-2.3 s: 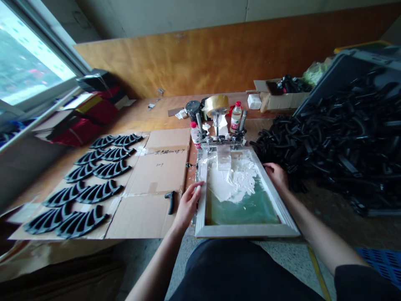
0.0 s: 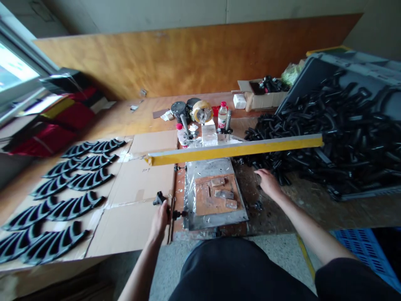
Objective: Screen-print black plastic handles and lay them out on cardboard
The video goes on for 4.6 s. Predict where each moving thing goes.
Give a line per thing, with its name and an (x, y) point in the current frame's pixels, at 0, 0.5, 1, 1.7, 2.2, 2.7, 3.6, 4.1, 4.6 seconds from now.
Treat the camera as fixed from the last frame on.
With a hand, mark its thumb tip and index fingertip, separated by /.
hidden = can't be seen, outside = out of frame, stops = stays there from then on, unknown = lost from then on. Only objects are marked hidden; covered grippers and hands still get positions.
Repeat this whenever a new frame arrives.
aluminium screen-printing frame with yellow edge: (227, 150) (227, 150) (226, 190) (222, 188) (223, 187) (231, 155) (240, 145) (236, 143) (225, 189)
small ink-covered squeegee: (209, 135) (209, 135) (209, 135) (221, 197) (217, 186) (209, 135) stops
black plastic handle: (161, 201) (152, 213) stops
black plastic handle: (258, 176) (222, 189) hidden hidden hidden (216, 190) (165, 210) (144, 218) (144, 218)
black plastic handle: hidden hidden hidden hidden hidden hidden (258, 168) (217, 188) hidden
right hand: (260, 183)/(249, 178) (228, 189)/(220, 185) (249, 164)/(244, 164) (225, 196)/(224, 200) (216, 192)/(213, 189) (239, 160)/(241, 163) (262, 178)/(256, 175) (224, 187)/(217, 183) (249, 164)/(246, 161)

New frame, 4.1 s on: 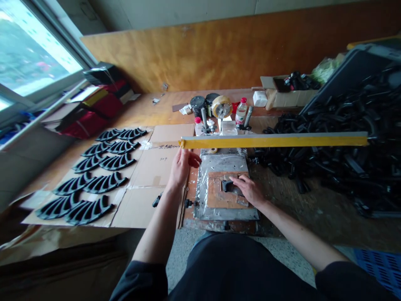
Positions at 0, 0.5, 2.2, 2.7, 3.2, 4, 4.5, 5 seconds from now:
aluminium screen-printing frame with yellow edge: (254, 141) (237, 187) (255, 141) (252, 144) (252, 144) (252, 144) (252, 144) (242, 183)
black plastic handle: (230, 184) hidden (230, 183) (216, 187) (155, 205) (153, 206) (158, 199) (158, 199)
black plastic handle: hidden hidden hidden hidden (291, 171) (229, 184) hidden hidden
left hand: (185, 148)/(196, 150) (206, 189)/(205, 181) (190, 148)/(200, 145) (216, 191)/(217, 195) (163, 206)/(161, 211) (162, 207)/(158, 210) (170, 178)/(168, 176) (202, 174)/(206, 173)
right hand: (237, 184)/(230, 178) (266, 164)/(263, 160) (243, 176)/(245, 176) (220, 202)/(220, 205) (292, 174)/(295, 171) (229, 185)/(225, 183) (223, 202)/(216, 186) (268, 158)/(265, 156)

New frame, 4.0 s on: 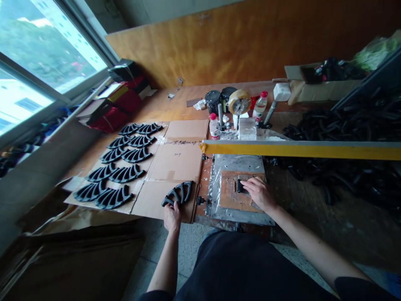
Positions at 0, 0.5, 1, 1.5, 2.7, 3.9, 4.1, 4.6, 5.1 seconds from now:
aluminium screen-printing frame with yellow edge: (279, 149) (279, 149) (265, 189) (253, 185) (276, 152) (275, 147) stops
small ink-covered squeegee: (247, 130) (247, 130) (247, 130) (243, 175) (248, 131) stops
black plastic handle: (189, 190) (189, 190) (189, 190) (189, 190) (189, 190) (189, 190) (189, 190) (190, 186) (160, 174)
black plastic handle: (182, 192) (182, 192) (182, 192) (182, 192) (182, 192) (182, 192) (182, 192) (184, 186) (156, 173)
black plastic handle: (176, 194) (176, 194) (176, 194) (176, 194) (176, 194) (176, 194) (176, 194) (175, 188) (138, 172)
black plastic handle: (169, 200) (174, 196) (174, 196) (174, 196) (174, 196) (174, 196) (174, 196) (170, 193) (139, 177)
black plastic handle: (244, 186) hidden hidden hidden (248, 186) (168, 200) (166, 201) (166, 198) (147, 186)
black plastic handle: hidden hidden hidden hidden hidden (294, 173) (260, 184) (241, 186) (242, 185)
left hand: (176, 201)/(173, 204) (185, 175)/(182, 173) (218, 175)/(221, 173) (222, 188)/(220, 182) (209, 146)/(217, 142) (175, 199)/(172, 203) (190, 198)/(181, 193) (193, 194)/(185, 191) (178, 188)/(172, 181)
right hand: (245, 186)/(240, 183) (237, 203)/(231, 186) (292, 160)/(287, 158) (247, 179)/(245, 180) (274, 165)/(276, 170) (292, 177)/(291, 172) (263, 185)/(263, 182) (241, 185)/(242, 189) (186, 195)/(184, 196)

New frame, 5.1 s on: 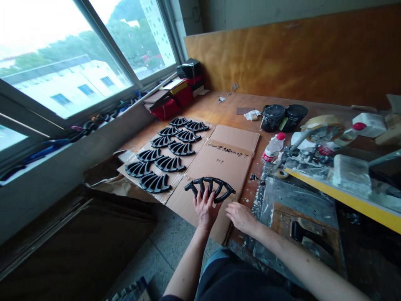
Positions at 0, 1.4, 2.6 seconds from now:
aluminium screen-printing frame with yellow edge: (354, 194) (354, 194) (334, 227)
black plastic handle: (226, 191) (224, 125) (255, 137)
black plastic handle: (218, 186) (220, 124) (251, 137)
black plastic handle: (210, 184) (215, 123) (247, 136)
black plastic handle: (201, 185) (212, 123) (244, 137)
black plastic handle: (192, 188) (207, 125) (241, 138)
left hand: (220, 201)/(215, 192) (223, 139)/(220, 132) (313, 205)/(310, 206)
right hand: (227, 214)/(224, 213) (226, 198)/(219, 187) outside

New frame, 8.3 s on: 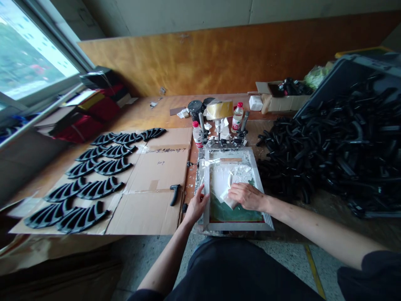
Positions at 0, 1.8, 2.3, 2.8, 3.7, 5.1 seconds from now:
aluminium screen-printing frame with yellow edge: (233, 187) (245, 151) (247, 148) (237, 189) (234, 188) (249, 146)
small ink-covered squeegee: (231, 198) (225, 134) (225, 134) (225, 134) (227, 189) (224, 133)
black plastic handle: hidden (264, 179) (229, 185) hidden hidden (170, 189)
left hand: (208, 195)/(204, 185) (172, 194)/(170, 198) (185, 156)/(190, 156) (200, 186)/(204, 182) (207, 195)/(204, 189) (183, 188)/(186, 195)
right hand: (235, 196)/(233, 199) (266, 181)/(268, 189) (235, 192)/(224, 186) (247, 181)/(247, 174) (234, 190)/(229, 193) (256, 181)/(248, 182)

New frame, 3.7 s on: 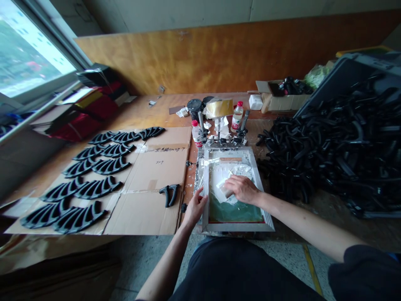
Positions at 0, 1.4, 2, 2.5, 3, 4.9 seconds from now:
aluminium screen-printing frame with yellow edge: (233, 187) (249, 146) (249, 146) (236, 190) (233, 187) (240, 153)
small ink-covered squeegee: (227, 189) (224, 132) (224, 132) (224, 132) (228, 194) (224, 137)
black plastic handle: hidden (169, 189) (163, 195) (160, 199) stops
black plastic handle: hidden (255, 176) (225, 188) hidden hidden hidden
left hand: (207, 195)/(203, 189) (182, 188)/(185, 195) unknown
right hand: (234, 190)/(229, 193) (255, 181)/(247, 182) (232, 188)/(222, 186) (260, 160)/(257, 156) (232, 191)/(230, 194) (259, 173)/(256, 169)

